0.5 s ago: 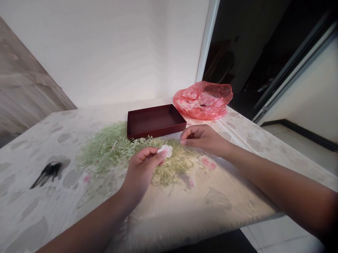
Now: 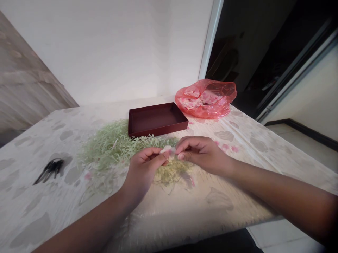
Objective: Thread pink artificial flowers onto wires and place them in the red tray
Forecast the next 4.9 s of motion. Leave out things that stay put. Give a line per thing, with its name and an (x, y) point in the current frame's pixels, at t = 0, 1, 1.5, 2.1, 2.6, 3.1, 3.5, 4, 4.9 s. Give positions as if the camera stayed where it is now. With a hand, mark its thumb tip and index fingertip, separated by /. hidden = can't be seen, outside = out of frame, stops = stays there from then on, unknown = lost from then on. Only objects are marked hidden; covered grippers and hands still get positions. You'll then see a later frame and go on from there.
wire with pink flowers: (189, 180) (189, 180) (189, 180) (189, 180) (189, 180) (191, 179) (184, 166) (181, 175) (181, 171)
pale pink artificial flower: (168, 151) (172, 154) (172, 154) (171, 154) (173, 152) (177, 146) (179, 146) (177, 147) (175, 152)
left hand: (170, 152)/(169, 155) (173, 156)/(171, 157) (171, 157)/(171, 157) (170, 154)/(171, 156) (171, 156)/(170, 159) (188, 186)/(191, 187) (174, 157)/(174, 160) (174, 155)/(175, 160) (174, 159)/(174, 167)
right hand: (177, 156)/(177, 155) (176, 155)/(177, 155) (175, 158)/(176, 158) (175, 156)/(172, 154) (175, 160)/(174, 155) (176, 148)/(177, 148) (178, 149)/(180, 151) (177, 152)/(180, 154) (174, 156)/(178, 160)

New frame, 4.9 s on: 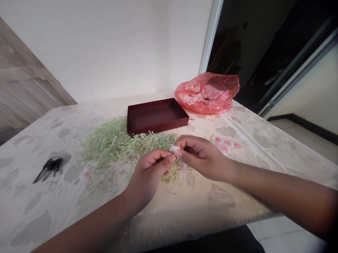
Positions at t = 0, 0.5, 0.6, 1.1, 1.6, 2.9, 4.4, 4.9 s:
wire with pink flowers: (182, 169) (181, 170) (182, 170) (183, 166) (191, 170) (188, 177) stops
pale pink artificial flower: (175, 150) (174, 152) (175, 152) (182, 143) hidden hidden hidden hidden
pink artificial flower: hidden hidden hidden hidden (212, 160) (212, 160) (179, 150) (174, 145)
left hand: (175, 156)/(174, 165) (174, 158)/(173, 167) (174, 158)/(173, 166) (176, 163)/(172, 147) (180, 168)/(183, 169) (179, 171)/(184, 174) (179, 163)/(177, 156) (167, 151)/(168, 151)
right hand: (175, 154)/(178, 157) (175, 158)/(177, 161) (175, 158)/(177, 161) (179, 144)/(182, 149) (191, 126)/(191, 129) (216, 149)/(209, 149) (181, 149)/(184, 150) (175, 150)/(179, 153)

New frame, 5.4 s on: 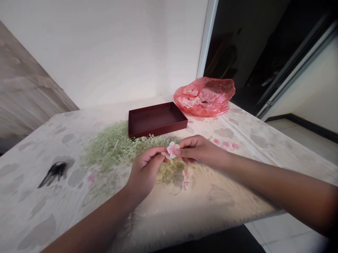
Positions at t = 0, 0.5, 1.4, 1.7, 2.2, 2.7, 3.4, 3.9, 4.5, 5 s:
pink artificial flower: (172, 150) (173, 153) (166, 154) (168, 154) (169, 153) (171, 152) (170, 151) (171, 154) stops
left hand: (164, 153)/(169, 151) (175, 158)/(172, 151) (170, 152)/(158, 152) (171, 153)/(160, 154) (172, 156)/(163, 152) (174, 158)/(165, 151) (174, 156)/(164, 150) (173, 156)/(164, 150) (170, 156)/(164, 149) (171, 155)/(174, 158)
right hand: (174, 155)/(178, 158) (172, 156)/(175, 158) (177, 157)/(181, 155) (179, 163)/(179, 158) (177, 158)/(175, 155) (175, 153)/(174, 151) (174, 156)/(174, 153) (173, 155)/(174, 155) (173, 157)/(175, 155) (173, 156)/(172, 152)

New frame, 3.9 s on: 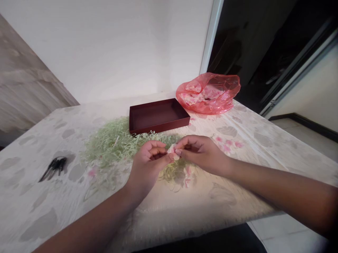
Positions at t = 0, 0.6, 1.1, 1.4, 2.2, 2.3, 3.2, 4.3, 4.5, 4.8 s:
wire with pink flowers: (188, 177) (188, 177) (188, 177) (188, 177) (189, 176) (189, 176) (186, 171) (188, 173) (188, 173) (177, 173)
pink artificial flower: (173, 151) (173, 152) (174, 151) (181, 158) (179, 150) (179, 150) (185, 150) (186, 150) (186, 151) (183, 153)
left hand: (175, 153)/(165, 147) (172, 153)/(165, 146) (173, 152)/(175, 155) (175, 161)/(177, 159) (172, 154)/(173, 155) (172, 154)/(173, 156) (177, 155)/(176, 155) (179, 158)/(177, 160) stops
right hand: (175, 152)/(176, 152) (175, 154)/(177, 152) (175, 154)/(174, 150) (174, 171)/(173, 163) (177, 157)/(178, 154) (177, 156)/(180, 155) (181, 153)/(186, 153) (182, 154)/(187, 153) (181, 155)/(186, 154) (180, 158)/(183, 157)

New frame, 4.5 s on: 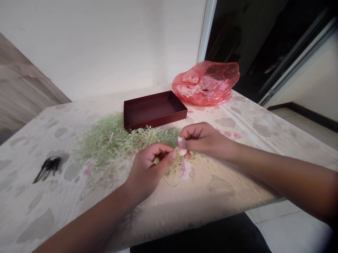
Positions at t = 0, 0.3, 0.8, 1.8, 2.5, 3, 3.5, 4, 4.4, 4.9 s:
wire with pink flowers: (185, 168) (173, 168) (171, 167) (180, 107) stops
pink artificial flower: (182, 145) (180, 147) (176, 154) hidden hidden hidden hidden hidden hidden hidden
left hand: (175, 153)/(174, 156) (174, 151)/(175, 155) (170, 155)/(171, 160) (166, 151)/(169, 145) (170, 155)/(175, 154) stops
right hand: (178, 150)/(182, 149) (177, 153)/(180, 151) (172, 158)/(176, 156) (187, 104)/(187, 106) (186, 117)/(183, 117) (192, 116)/(188, 119) (195, 124)/(193, 125) (194, 128)/(192, 128) (200, 115)/(200, 113) (238, 78)/(235, 79)

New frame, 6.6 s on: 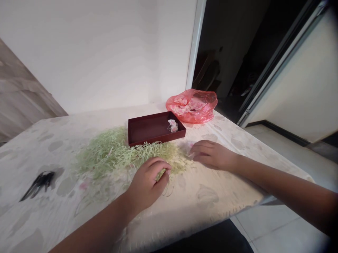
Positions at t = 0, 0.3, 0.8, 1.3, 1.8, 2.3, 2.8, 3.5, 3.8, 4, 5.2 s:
pink artificial flower: (190, 148) (187, 146) (177, 137) (153, 149) (155, 151) (158, 157) (159, 155) (159, 155) (160, 156) (160, 156) (164, 153)
left hand: (167, 170)/(172, 171) (167, 171)/(172, 171) (166, 169)/(170, 168) (158, 150)/(158, 151) (158, 152)/(157, 155) (162, 158)/(156, 161) (158, 152)/(162, 155) (161, 154)/(161, 158) (164, 156)/(163, 159) (164, 157)/(163, 160) (165, 160)/(165, 159)
right hand: (199, 160)/(192, 162) (189, 146)/(186, 148) (181, 131)/(178, 130) (161, 142)/(158, 141) (166, 149)/(164, 148) (164, 153)/(161, 152) (163, 151)/(162, 151) (164, 154)/(165, 155) (162, 158)/(166, 158) (162, 158)/(165, 157) (166, 156)/(169, 155)

